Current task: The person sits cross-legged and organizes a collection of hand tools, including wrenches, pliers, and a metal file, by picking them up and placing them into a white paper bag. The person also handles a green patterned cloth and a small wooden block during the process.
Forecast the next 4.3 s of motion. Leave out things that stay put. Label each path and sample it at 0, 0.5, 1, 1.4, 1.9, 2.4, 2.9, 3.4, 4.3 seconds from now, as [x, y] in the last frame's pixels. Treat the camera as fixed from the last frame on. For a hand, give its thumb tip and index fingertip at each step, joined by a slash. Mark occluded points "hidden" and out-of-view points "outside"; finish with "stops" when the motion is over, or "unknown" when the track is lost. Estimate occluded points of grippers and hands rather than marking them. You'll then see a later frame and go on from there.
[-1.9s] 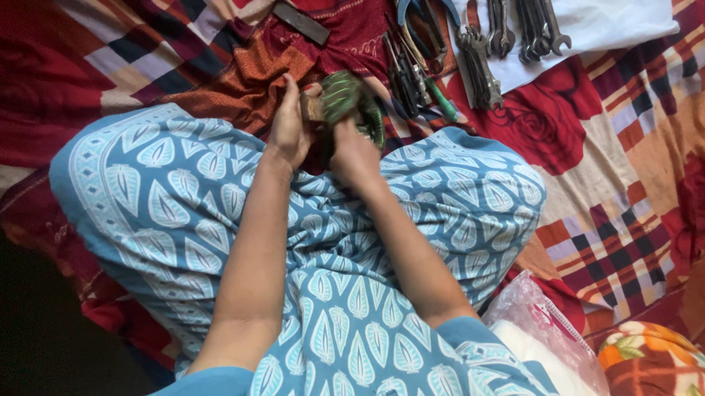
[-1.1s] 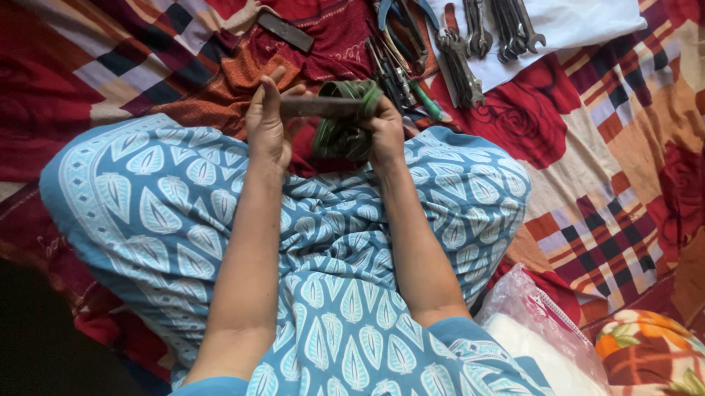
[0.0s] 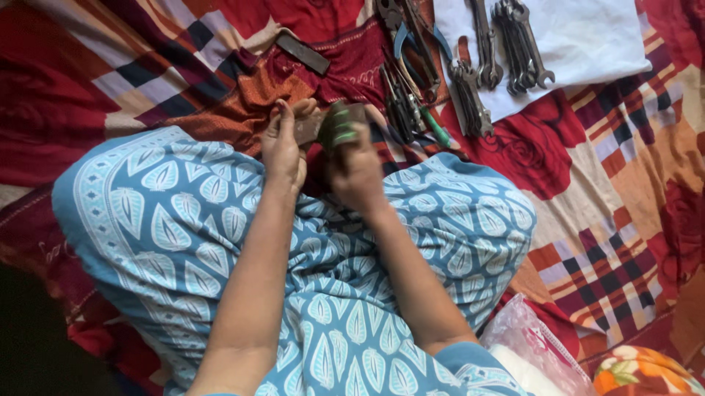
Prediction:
green patterned cloth: [343, 128] [352, 137] [344, 149] [349, 154] [343, 136] [346, 156] [341, 133] [346, 152] [336, 153]
flat rusty metal file: [317, 125] [333, 115] [338, 121] [336, 130] [327, 133] [321, 126] [316, 119] [311, 112] [367, 52]
small dark rectangular block: [302, 53] [302, 53] [302, 53] [302, 53] [302, 53] [302, 53] [302, 53] [302, 53] [310, 38]
left hand: [282, 104]/[305, 103] [285, 104]/[309, 92] [296, 108]/[317, 96] [321, 114]/[317, 94] [345, 150]/[324, 85] [308, 121]/[288, 77] [328, 142]/[312, 72] [322, 123]/[301, 97] [330, 64]/[337, 52]
right hand: [330, 158]/[328, 140] [361, 146]/[355, 137] [350, 160]/[343, 145] [366, 155]/[364, 129] [354, 161]/[341, 134] [377, 155]/[367, 112] [353, 153]/[341, 131] [371, 155]/[360, 131] [355, 161]/[348, 138]

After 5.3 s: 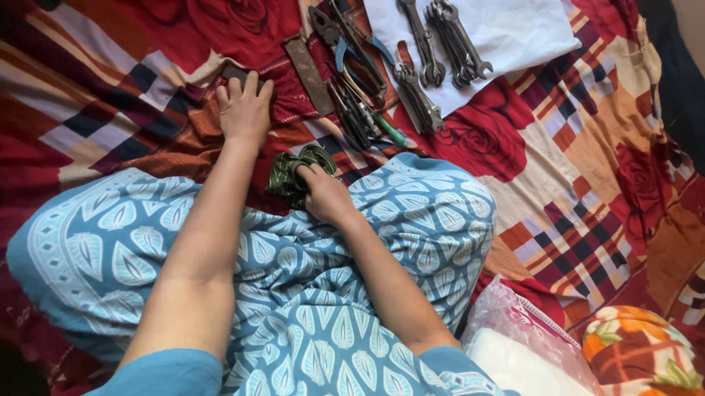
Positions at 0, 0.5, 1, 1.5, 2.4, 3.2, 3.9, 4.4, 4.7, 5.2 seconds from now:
green patterned cloth: [295, 174] [292, 170] [261, 156] [265, 148] [258, 158] [249, 164] [258, 156] [247, 155] [246, 163] [250, 167]
small dark rectangular block: [242, 77] [259, 108] [237, 154] [257, 160] [242, 151] [213, 161] [250, 172] [248, 175] hidden hidden
left hand: [263, 100]/[269, 83] [268, 123]/[264, 101] [214, 131]/[240, 114] [237, 132]/[273, 124] [210, 132]/[246, 119] [167, 136]/[209, 143] [221, 133]/[265, 121] [221, 133]/[267, 122] [222, 137]/[266, 127] [231, 143]/[260, 122]
right hand: [311, 191]/[297, 168] [318, 171]/[316, 146] [285, 175]/[263, 152] [290, 170]/[271, 157] [286, 177]/[268, 167] [283, 187]/[257, 165] [275, 181]/[261, 159] [278, 177]/[257, 157] [278, 184]/[258, 155] [282, 182]/[266, 162]

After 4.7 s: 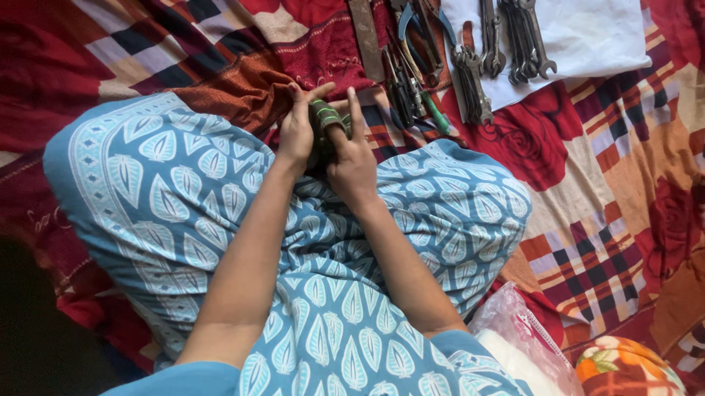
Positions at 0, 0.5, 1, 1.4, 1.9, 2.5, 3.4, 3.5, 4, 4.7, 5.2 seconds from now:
green patterned cloth: [325, 123] [329, 129] [322, 134] [314, 129] [328, 130] [324, 140] [335, 157] stops
small dark rectangular block: hidden hidden hidden [305, 140] [288, 120] [279, 118] [299, 119] [306, 118] [373, 38] [366, 45] [366, 45]
bunch of medium wrenches: [525, 37] [525, 37] [525, 37] [525, 37] [525, 37] [525, 37] [525, 37] [525, 37] [525, 37] [555, 34] [562, 51]
left hand: [290, 86]/[333, 84] [302, 96]/[329, 78] [296, 91]/[313, 78] [290, 88]/[308, 79] [243, 75]/[270, 71] [259, 83]/[271, 79] [250, 86]/[295, 70] [259, 85]/[300, 69] [333, 96]/[333, 87] [344, 99]/[346, 90] [339, 93]/[341, 85]
right hand: [335, 148]/[324, 114] [340, 148]/[330, 122] [336, 157]/[320, 126] [333, 161]/[315, 129] [349, 151]/[343, 110] [327, 167]/[302, 143] [321, 129]/[333, 110] [314, 129]/[331, 102] [370, 46]/[387, 42] [539, 60]/[557, 55] [542, 75]/[576, 80]

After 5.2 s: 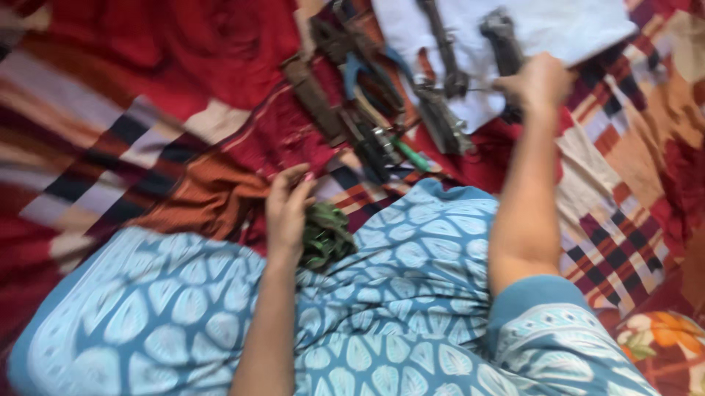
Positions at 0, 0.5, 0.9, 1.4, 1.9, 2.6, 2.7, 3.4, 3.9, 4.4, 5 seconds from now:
bunch of medium wrenches: [507, 61] [291, 109] [258, 133] [266, 128] stops
bunch of large wrenches: [443, 44] [443, 44] [443, 44] [437, 49] [452, 45] [253, 48] [245, 52] [269, 67] stops
bunch of small wrenches: [443, 119] [443, 119] [443, 119] [443, 119] [443, 119] [443, 119] [443, 119] [433, 125] [429, 125] [427, 150] [438, 150]
left hand: [306, 180]/[306, 169] [291, 181]/[289, 172] [280, 183]/[277, 176] [288, 185]/[286, 178] [283, 184]/[282, 176] [278, 181]/[275, 173] [278, 181]/[275, 172] [277, 186]/[272, 178] stops
right hand: [496, 86]/[530, 80] [297, 141]/[308, 132] [261, 159]/[264, 116] [437, 72]/[452, 59] [460, 66]/[467, 63] [256, 72]/[264, 47] [250, 81]/[256, 58] [435, 131]/[446, 120] [431, 131]/[436, 122] [420, 166]/[424, 149] [440, 136]/[443, 129]

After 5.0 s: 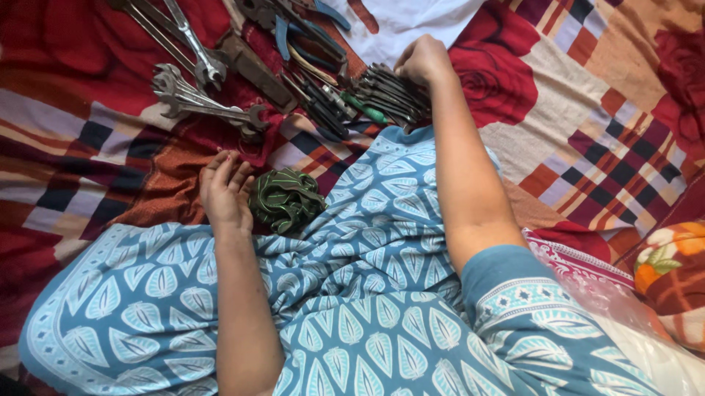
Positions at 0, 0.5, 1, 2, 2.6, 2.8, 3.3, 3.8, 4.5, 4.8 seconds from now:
bunch of medium wrenches: [207, 103] [207, 103] [207, 103] [211, 89] [218, 101] [220, 106] stops
bunch of large wrenches: [180, 37] [180, 37] [180, 37] [180, 37] [180, 37] [180, 37] [172, 16] [248, 172] [267, 191] [264, 195]
white bag: [405, 22] outside [307, 47] [91, 170] [83, 170] [81, 164] [100, 170] [113, 186] stops
left hand: [226, 161]/[224, 155] [223, 164]/[222, 156] [184, 148]/[180, 139] [257, 203]/[240, 195] [215, 151]/[212, 148] [211, 150]/[209, 147] [209, 147]/[210, 143] [244, 158]/[267, 138] [249, 171]/[273, 157] [251, 169]/[261, 159]
right hand: [398, 73]/[400, 65] [399, 3]/outside outside [237, 118]/[244, 91] [237, 128]/[242, 108] [207, 100]/[228, 79] [197, 47]/[215, 34] [286, 186]/[277, 188] [296, 190]/[285, 196] [301, 185]/[290, 186]

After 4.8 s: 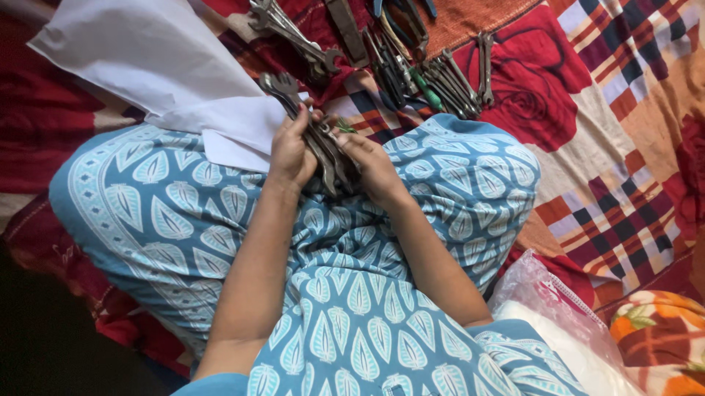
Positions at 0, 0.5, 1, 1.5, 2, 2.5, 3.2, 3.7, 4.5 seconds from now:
bunch of medium wrenches: [293, 35] [293, 35] [293, 35] [293, 35] [293, 35] hidden hidden hidden [302, 16]
bunch of large wrenches: [311, 134] [306, 135] [354, 124] [364, 122] [374, 118] [360, 120] hidden hidden hidden
white bag: [163, 68] [163, 68] [184, 88] [167, 81] [205, 83] [245, 84] [252, 51] [177, 17] outside
single small wrench: hidden [369, 100] [378, 113] stops
left hand: [301, 107]/[313, 102] [300, 110]/[306, 103] [327, 119]/[310, 98] [271, 138]/[262, 119] [183, 113]/[180, 100] [273, 121]/[277, 127] [334, 110]/[335, 83] [295, 83]/[294, 59] [228, 60]/[204, 36]
right hand: [344, 141]/[332, 139] [379, 109]/[384, 100] [351, 153]/[339, 128] [358, 147]/[353, 122] [363, 142]/[359, 121] [355, 140]/[347, 125] [281, 113]/[285, 96] [272, 82]/[264, 57] [322, 43]/[328, 39]

